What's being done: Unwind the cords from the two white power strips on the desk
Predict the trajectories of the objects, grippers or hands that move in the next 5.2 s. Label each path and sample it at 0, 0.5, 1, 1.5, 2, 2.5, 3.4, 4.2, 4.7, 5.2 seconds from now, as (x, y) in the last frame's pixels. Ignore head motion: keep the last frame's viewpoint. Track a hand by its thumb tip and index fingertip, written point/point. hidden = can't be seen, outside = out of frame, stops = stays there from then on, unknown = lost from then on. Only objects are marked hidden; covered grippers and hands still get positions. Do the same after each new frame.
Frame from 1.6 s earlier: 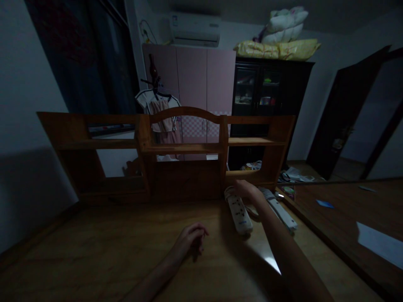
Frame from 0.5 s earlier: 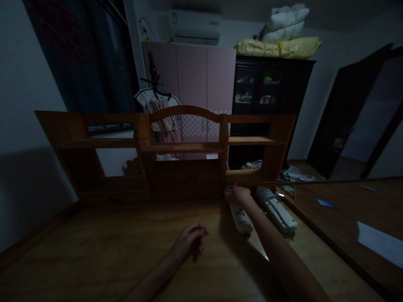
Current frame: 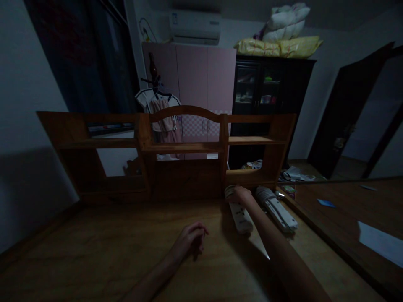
cream-white power strip with cord: (240, 213) (240, 213) (240, 213) (240, 213) (240, 213) (241, 213) (244, 212) (231, 209) (211, 225) outside
left hand: (205, 230)/(207, 234) (204, 230)/(207, 233) (204, 230)/(206, 234) (204, 230)/(206, 233) (204, 229)/(206, 233) (204, 230)/(207, 233) (204, 229)/(206, 233) (187, 211)/(184, 200) (148, 191)/(148, 186) (105, 208)/(98, 199)
right hand: (227, 202)/(234, 188) (227, 201)/(235, 188) (228, 201)/(237, 188) (228, 201)/(237, 189) (229, 201)/(238, 189) (229, 201)/(237, 189) (228, 199)/(235, 191) (210, 191)/(209, 179) (195, 213)/(202, 177) (174, 291)/(179, 205)

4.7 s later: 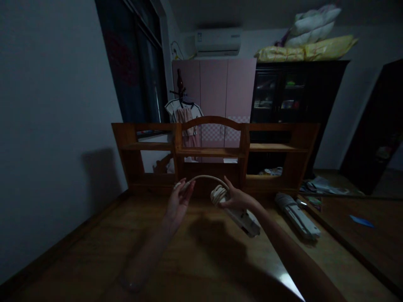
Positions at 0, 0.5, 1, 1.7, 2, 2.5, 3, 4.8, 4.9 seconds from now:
cream-white power strip with cord: (238, 214) (224, 258) (234, 223) (231, 228) (229, 239) (246, 275) (250, 263) (290, 231) (281, 252)
left hand: (185, 185)/(185, 181) (170, 191)/(166, 185) (213, 270)/(205, 223) outside outside (157, 255)/(187, 230) (179, 257)/(199, 247) unknown
right hand: (220, 207)/(225, 178) (211, 256)/(216, 195) (228, 217)/(240, 180) (231, 219)/(233, 185) (226, 234)/(230, 193) (223, 270)/(216, 220) (234, 267)/(243, 222) (271, 233)/(260, 208) (265, 248)/(249, 223)

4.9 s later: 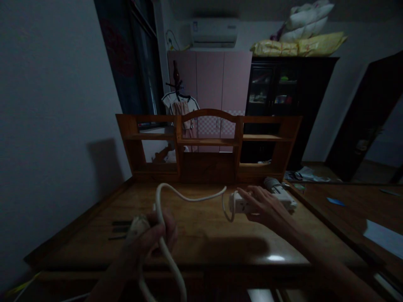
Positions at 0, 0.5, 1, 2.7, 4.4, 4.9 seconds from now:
cream-white power strip with cord: (261, 202) (252, 235) (251, 246) (315, 183) (209, 265) (199, 288)
left hand: (165, 226)/(165, 240) (181, 201)/(184, 196) (208, 227)/(212, 213) (199, 230)/(206, 223) (187, 212)/(190, 204) (200, 225)/(203, 217)
right hand: (252, 210)/(240, 191) (239, 228)/(238, 218) (235, 235)/(228, 221) (314, 182)/(330, 177) (217, 289)/(200, 273) outside/(194, 287)

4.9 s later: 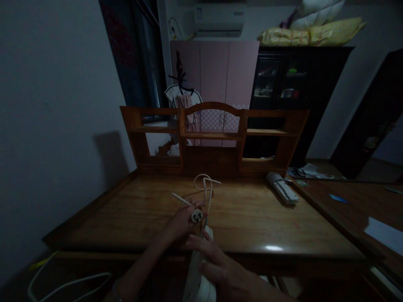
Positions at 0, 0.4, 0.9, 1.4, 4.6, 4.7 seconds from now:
cream-white power strip with cord: (201, 270) (238, 245) (263, 224) (266, 225) (164, 182) (164, 182)
left hand: (203, 215)/(206, 208) (206, 216)/(207, 212) (218, 211)/(218, 203) (232, 237)/(235, 221) unknown
right hand: (203, 301)/(198, 268) (231, 256)/(245, 231) (271, 229)/(280, 218) (272, 229)/(282, 216) (245, 176)/(243, 179) (260, 170)/(259, 177)

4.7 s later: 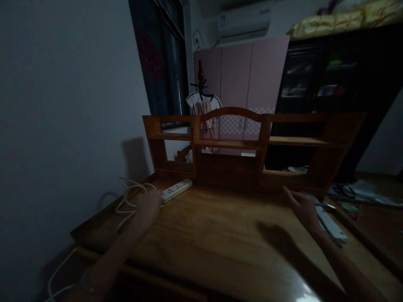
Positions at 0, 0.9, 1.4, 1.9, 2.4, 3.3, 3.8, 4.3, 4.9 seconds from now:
grey-white power strip with cord: (326, 221) (306, 205) (243, 211) (248, 210) (247, 205) (266, 199) (262, 199) (246, 208) (249, 207)
left hand: (163, 198)/(161, 200) (231, 202)/(228, 209) (222, 191)/(238, 203) unknown
right hand: (286, 191)/(283, 199) (301, 208)/(311, 203) (250, 220)/(246, 200) (253, 216)/(250, 198) (254, 217)/(250, 199) (269, 205)/(269, 188) (266, 207)/(265, 191) (255, 219)/(250, 199) (256, 217)/(253, 199)

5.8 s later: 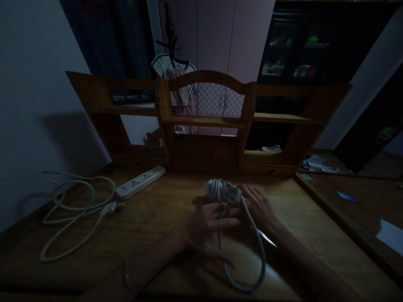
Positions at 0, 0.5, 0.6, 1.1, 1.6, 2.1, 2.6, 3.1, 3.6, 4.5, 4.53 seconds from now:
grey-white power strip with cord: (234, 196) (228, 207) (226, 207) (251, 180) (238, 187) (226, 206) (253, 179) (243, 185) (237, 192) (236, 186) (235, 187)
left hand: (233, 268)/(246, 227) (207, 192)/(188, 165) (198, 181)/(179, 161) (215, 193)/(214, 199) (225, 222)/(219, 220) (197, 180)/(199, 176) (221, 215)/(220, 216) (195, 177)/(198, 180) (171, 167)/(173, 167) (227, 218)/(222, 185) (227, 217)/(223, 188)
right hand: (237, 203)/(231, 194) (237, 211)/(224, 196) (237, 211)/(225, 195) (253, 187)/(257, 169) (246, 197)/(242, 178) (238, 213)/(228, 194) (252, 189)/(258, 172) (251, 195)/(246, 177) (244, 201)/(242, 179) (240, 200)/(242, 177) (239, 201)/(240, 178)

